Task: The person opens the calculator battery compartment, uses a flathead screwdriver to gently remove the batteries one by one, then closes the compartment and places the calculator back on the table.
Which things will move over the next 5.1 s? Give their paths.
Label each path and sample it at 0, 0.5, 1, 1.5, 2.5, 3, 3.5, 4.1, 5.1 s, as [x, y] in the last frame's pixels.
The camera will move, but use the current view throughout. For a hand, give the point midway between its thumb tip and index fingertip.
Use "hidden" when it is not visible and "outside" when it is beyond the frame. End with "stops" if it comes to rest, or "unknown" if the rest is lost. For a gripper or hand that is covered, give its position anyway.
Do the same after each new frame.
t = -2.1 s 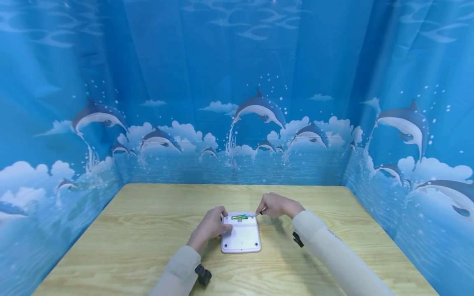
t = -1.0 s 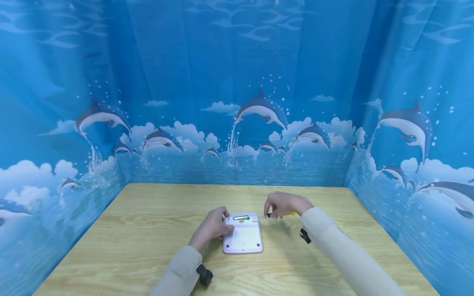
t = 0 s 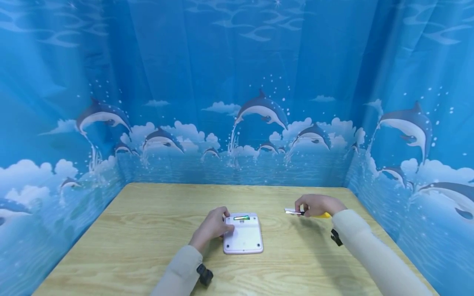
yellow-handled flathead screwdriver: [309, 214] [323, 215] [331, 221] [335, 228] [338, 229] [338, 229] stops
right hand: [301, 216] [318, 217] [328, 222] [333, 231] [335, 232] [334, 231] [322, 220] [276, 205] [249, 214]

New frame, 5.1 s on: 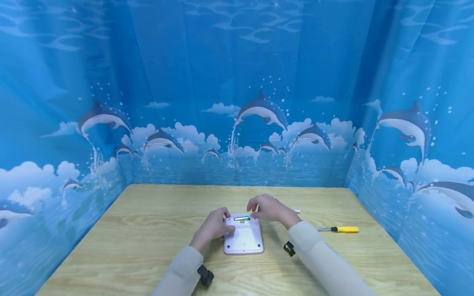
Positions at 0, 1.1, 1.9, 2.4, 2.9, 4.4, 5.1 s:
right hand: [249, 214] [241, 220] stops

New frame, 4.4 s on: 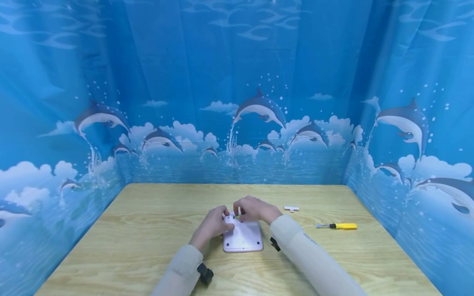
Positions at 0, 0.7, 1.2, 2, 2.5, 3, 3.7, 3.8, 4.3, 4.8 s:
green battery: [239, 216] [240, 216] [244, 215] [252, 216] [261, 216] [268, 215] [278, 215] [279, 215] [286, 215] [293, 216]
right hand: [237, 218] [238, 218] [241, 218] [247, 217] [256, 218] [263, 217] [273, 217] [274, 216] [280, 217] [288, 217]

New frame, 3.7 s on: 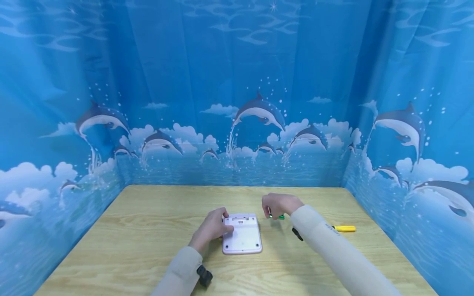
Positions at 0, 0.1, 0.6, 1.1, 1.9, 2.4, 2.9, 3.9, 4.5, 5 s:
green battery: [277, 217] [279, 217] [285, 217] [292, 218] [297, 220] [300, 222] [303, 225] [308, 223] stops
right hand: [272, 219] [273, 218] [280, 219] [287, 219] [292, 222] [296, 224] [298, 226] [303, 224] [304, 222] [307, 220]

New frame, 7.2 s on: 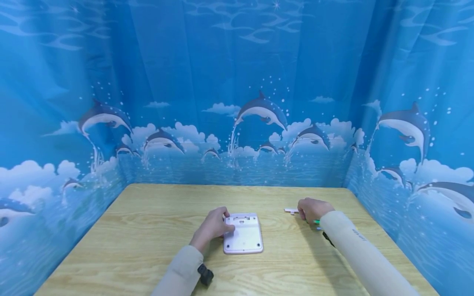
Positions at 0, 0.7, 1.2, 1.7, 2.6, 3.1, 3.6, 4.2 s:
right hand: [308, 220] [290, 211] [286, 211] stops

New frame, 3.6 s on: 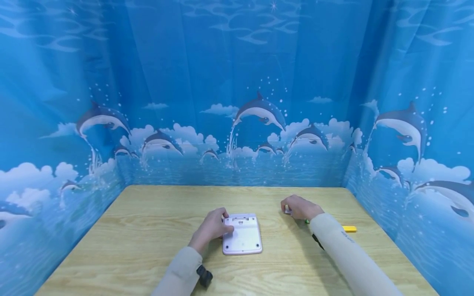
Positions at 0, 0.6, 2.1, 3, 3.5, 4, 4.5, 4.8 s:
white battery compartment cover: [288, 211] [287, 211] [276, 211] [270, 209] [266, 208] [262, 209] [255, 211] [252, 212]
right hand: [287, 214] [284, 213] [272, 213] [268, 213] [263, 213] [258, 213] [253, 216] [250, 216]

